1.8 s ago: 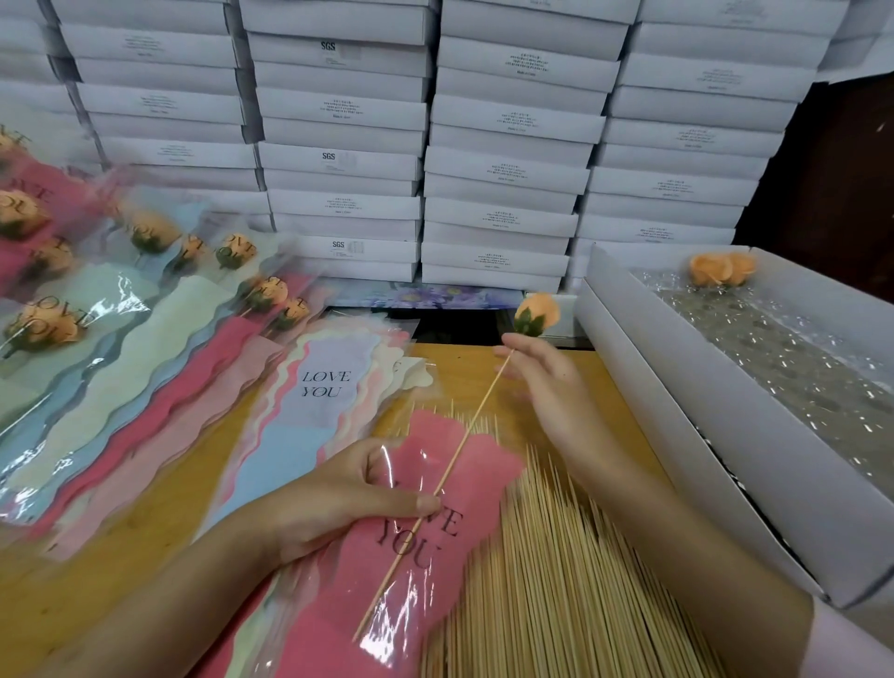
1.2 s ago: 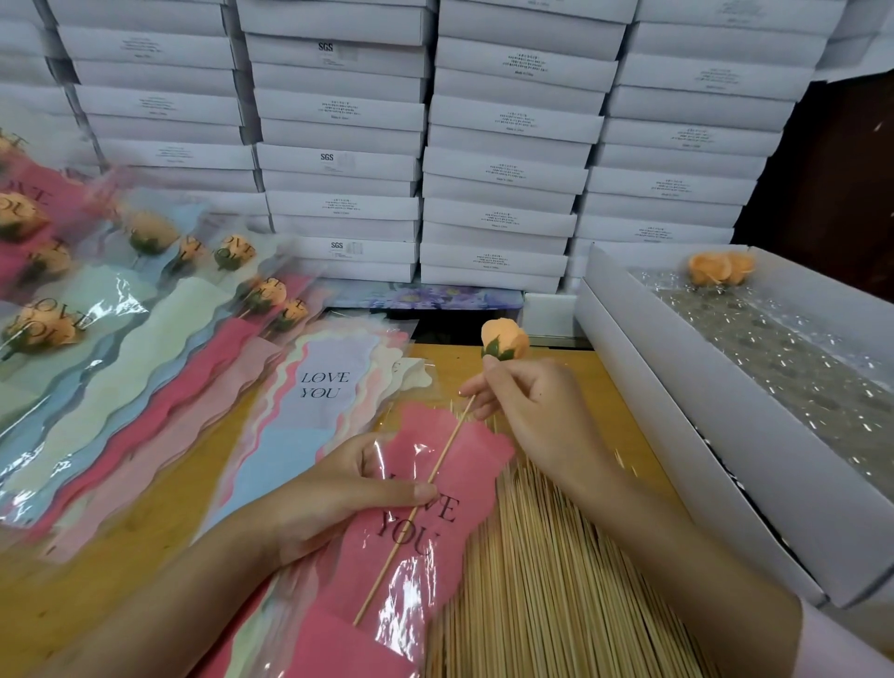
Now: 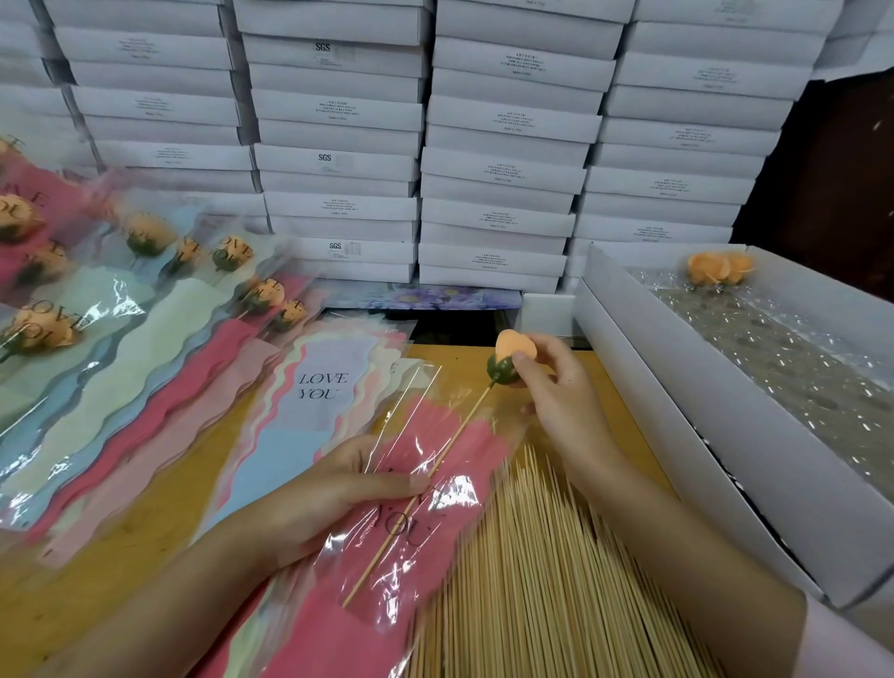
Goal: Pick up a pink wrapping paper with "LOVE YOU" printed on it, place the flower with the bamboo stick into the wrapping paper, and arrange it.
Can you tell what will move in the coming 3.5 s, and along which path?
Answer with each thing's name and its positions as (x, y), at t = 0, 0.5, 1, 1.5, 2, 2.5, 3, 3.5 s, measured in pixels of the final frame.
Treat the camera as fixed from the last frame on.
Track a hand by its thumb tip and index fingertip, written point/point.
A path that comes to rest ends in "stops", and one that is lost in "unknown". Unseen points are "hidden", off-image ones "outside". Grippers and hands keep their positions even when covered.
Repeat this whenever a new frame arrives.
orange rose on a bamboo stem: (478, 405) (466, 416) (453, 427) (423, 467) (422, 455) (410, 472) (408, 498) (408, 510)
left hand: (433, 490)/(424, 485) (433, 486)/(429, 480) (435, 476)/(438, 435) (432, 471)/(436, 436) (414, 424)/(428, 451) (402, 433)/(426, 459) (396, 429)/(408, 439) (404, 436)/(426, 454)
right hand: (516, 348)/(510, 332) (498, 357)/(493, 343) (488, 364)/(480, 357) (448, 382)/(457, 383) (457, 383)/(474, 390) (462, 379)/(473, 395) (456, 381)/(459, 403) (434, 443)/(458, 430)

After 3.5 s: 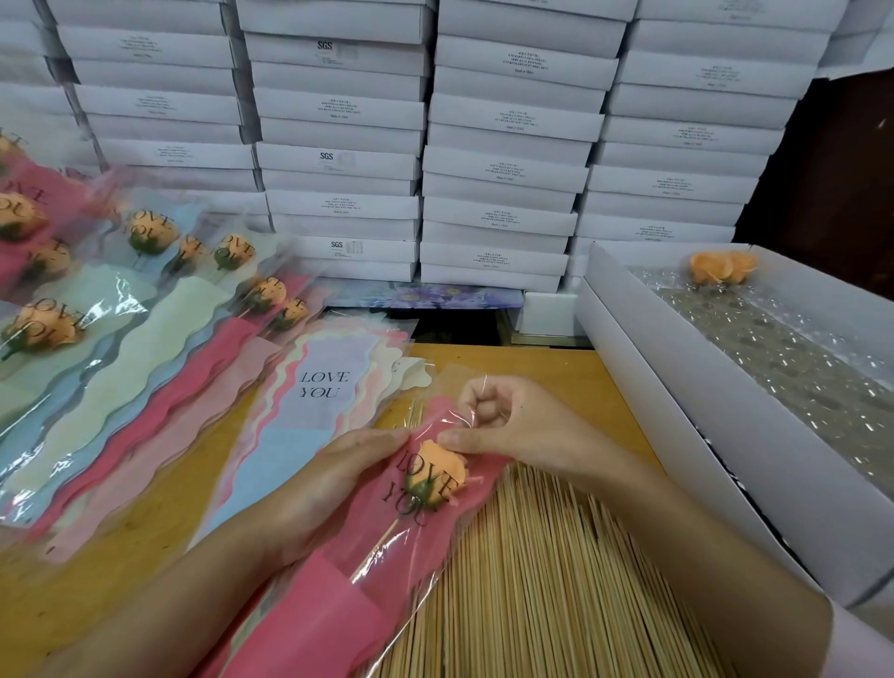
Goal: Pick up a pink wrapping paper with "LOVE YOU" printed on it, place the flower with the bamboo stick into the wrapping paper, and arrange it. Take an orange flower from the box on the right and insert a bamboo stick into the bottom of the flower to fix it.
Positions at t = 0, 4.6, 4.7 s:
pink LOVE YOU wrapping sleeve: (366, 555) (155, 322) (155, 322)
orange rose on a bamboo stem: (409, 509) (208, 243) (208, 243)
right hand: (435, 441)/(459, 429) (533, 374)/(521, 366) (532, 377)/(519, 371)

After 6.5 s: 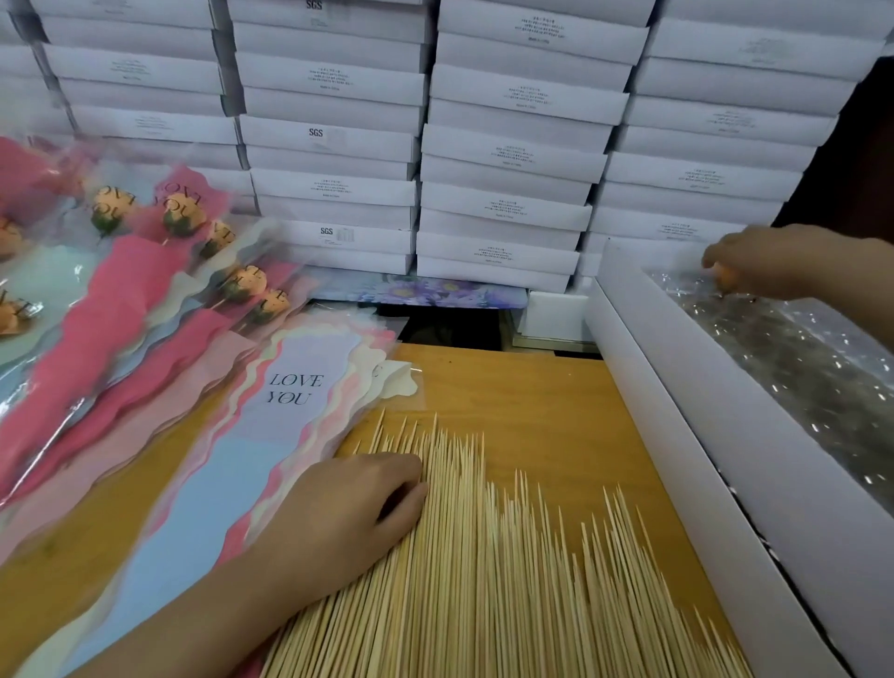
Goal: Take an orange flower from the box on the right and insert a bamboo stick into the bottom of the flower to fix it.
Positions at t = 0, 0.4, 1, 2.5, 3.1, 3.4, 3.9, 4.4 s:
orange rose head: (725, 277) hidden hidden (573, 384) (423, 443) (394, 409) (396, 417) (397, 419)
left hand: (432, 477)/(405, 506) (432, 479)/(399, 509) (434, 478)/(401, 508) (425, 468)/(396, 502) (430, 464)/(437, 428) (401, 421)/(399, 401) (396, 415)/(400, 404) (395, 415)/(399, 399)
right hand: (732, 274)/(705, 257) (729, 292)/(713, 276) (727, 290)/(739, 263) (540, 384)/(563, 387) (430, 459)/(439, 404) (456, 471)/(463, 436) (463, 485)/(455, 424) (464, 466)/(459, 415)

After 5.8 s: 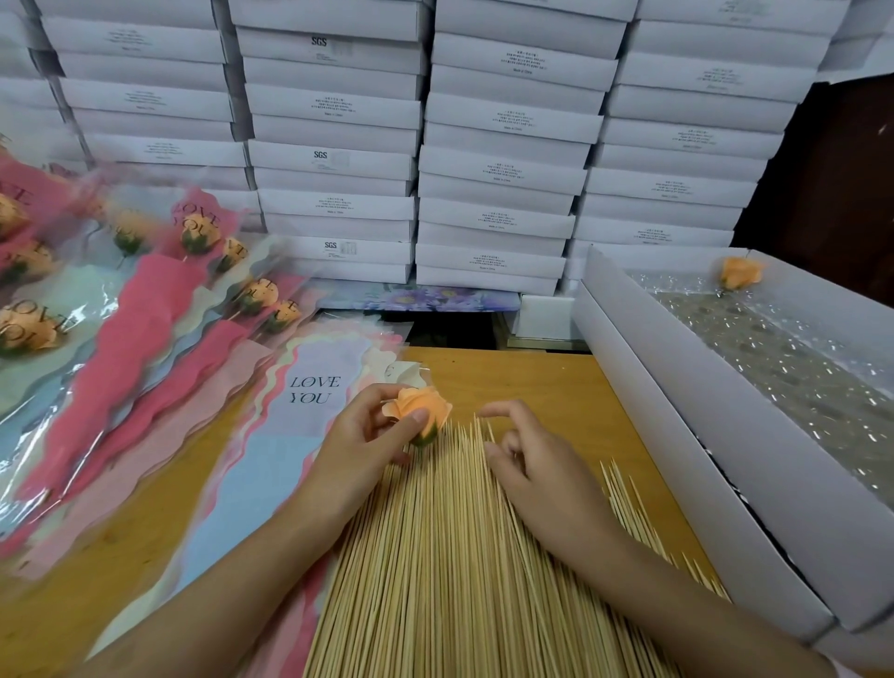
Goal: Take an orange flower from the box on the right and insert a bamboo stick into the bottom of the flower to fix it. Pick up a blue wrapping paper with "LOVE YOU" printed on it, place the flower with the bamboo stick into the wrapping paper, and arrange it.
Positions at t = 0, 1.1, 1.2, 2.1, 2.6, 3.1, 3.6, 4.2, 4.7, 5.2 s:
orange rose head: (420, 412) (395, 394) (395, 394) (404, 398) (356, 349) (289, 302) (392, 243) (378, 253) (374, 255) (369, 259)
bamboo stick: (538, 548) (536, 552) (536, 552) (536, 554) (515, 521) (453, 475) (482, 447) (475, 452) stops
blue LOVE YOU wrapping sleeve: (265, 468) (265, 468) (265, 468) (265, 468) (265, 468) (265, 468) (265, 468) (265, 468) (255, 485) (254, 487)
left hand: (420, 409)/(422, 394) (394, 389)/(409, 380) (393, 391)/(408, 379) (407, 399)/(420, 382) (359, 349)/(367, 340) (278, 322)/(295, 313) (323, 418)/(292, 362) (320, 426)/(285, 365) (318, 427)/(285, 367) (318, 423)/(292, 368)
right hand: (480, 438)/(473, 406) (451, 462)/(422, 428) (452, 461)/(421, 428) (451, 462)/(431, 407) (450, 459)/(415, 433) (441, 463)/(418, 476) (473, 430)/(446, 433) (466, 437)/(442, 442) stops

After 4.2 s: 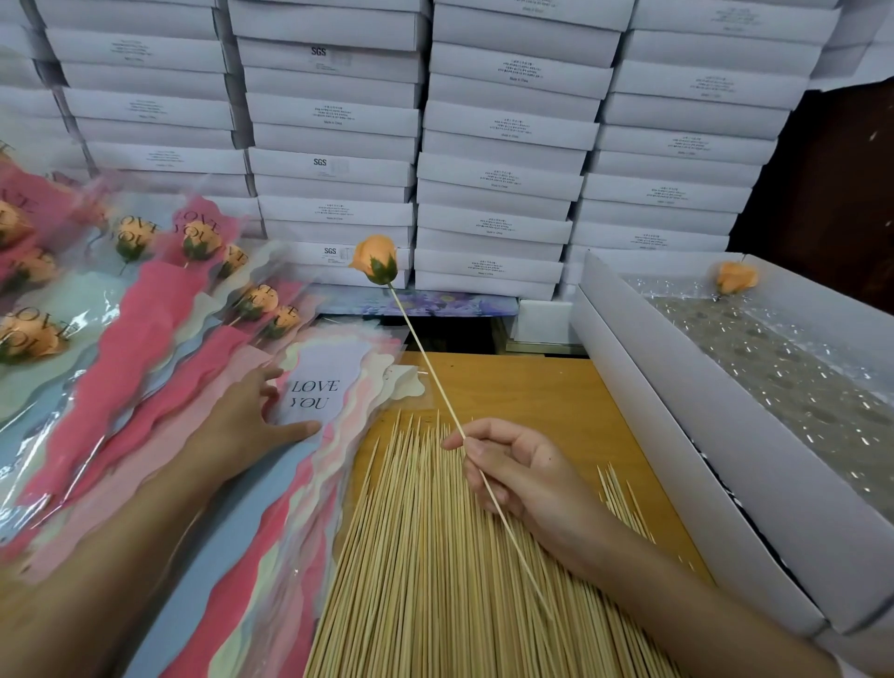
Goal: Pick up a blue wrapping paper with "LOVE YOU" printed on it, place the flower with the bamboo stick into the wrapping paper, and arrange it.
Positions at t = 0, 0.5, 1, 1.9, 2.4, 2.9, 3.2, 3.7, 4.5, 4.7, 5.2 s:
orange rose head: (376, 260) (372, 262) (367, 266) (373, 267) (373, 269) (373, 271) (421, 256) (523, 238) (525, 244) (534, 230) (582, 136)
bamboo stick: (472, 456) (471, 457) (469, 458) (472, 460) (472, 459) (472, 460) (493, 447) (538, 409) (536, 414) (530, 408) (527, 323)
blue LOVE YOU wrapping sleeve: (258, 489) (255, 489) (254, 491) (249, 487) (250, 482) (243, 479) (259, 468) (408, 535) (406, 589) (412, 588) (399, 613)
left hand: (319, 431)/(285, 370) (318, 431)/(285, 372) (318, 428)/(292, 373) (303, 415)/(284, 353) (278, 378)/(271, 360) (266, 373)/(265, 363) (278, 354)/(302, 325) (418, 458)/(442, 399) (413, 473)/(444, 396) (421, 446)/(441, 399) (423, 443)/(416, 425)
right hand: (463, 442)/(439, 446) (462, 443)/(438, 448) (461, 446)/(436, 449) (464, 442)/(438, 447) (461, 442)/(438, 449) (462, 442)/(436, 449) (480, 423)/(457, 425) (532, 397)/(512, 394) (530, 398)/(510, 399) (524, 394)/(508, 383) (520, 331)/(511, 303)

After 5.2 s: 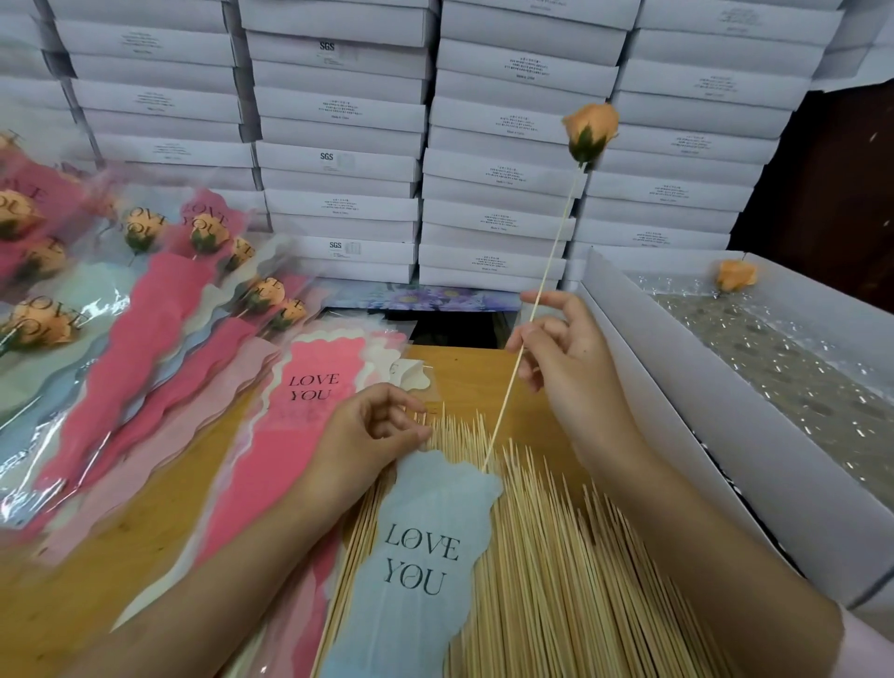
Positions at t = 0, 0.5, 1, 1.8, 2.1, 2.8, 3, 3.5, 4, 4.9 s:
orange rose head: (591, 133) (662, 130) (581, 236) (504, 259) (534, 245) (562, 248) (572, 248) (560, 257) (522, 302) (550, 329)
bamboo stick: (534, 316) (548, 293) (484, 380) (456, 409) (468, 392) (476, 407) (481, 408) (473, 418) (443, 457) (440, 466)
blue LOVE YOU wrapping sleeve: (408, 594) (414, 590) (412, 584) (401, 570) (405, 548) (411, 556) (411, 559) (411, 560) (406, 557) (395, 556)
left hand: (430, 432)/(423, 415) (431, 424)/(429, 430) (426, 417)/(427, 424) (409, 395)/(409, 396) (413, 400)/(428, 405) (460, 473)/(446, 477) (459, 479)/(450, 485) (455, 482)/(444, 486) (458, 471)/(462, 452) (455, 469)/(455, 461)
right hand: (526, 323)/(518, 296) (534, 314)/(531, 302) (500, 346)/(496, 341) (456, 379)/(454, 384) (473, 362)/(476, 358) (519, 318)/(541, 279) (531, 317)/(542, 284) (527, 326)/(526, 295) (508, 341)/(479, 354) (538, 324)/(551, 314)

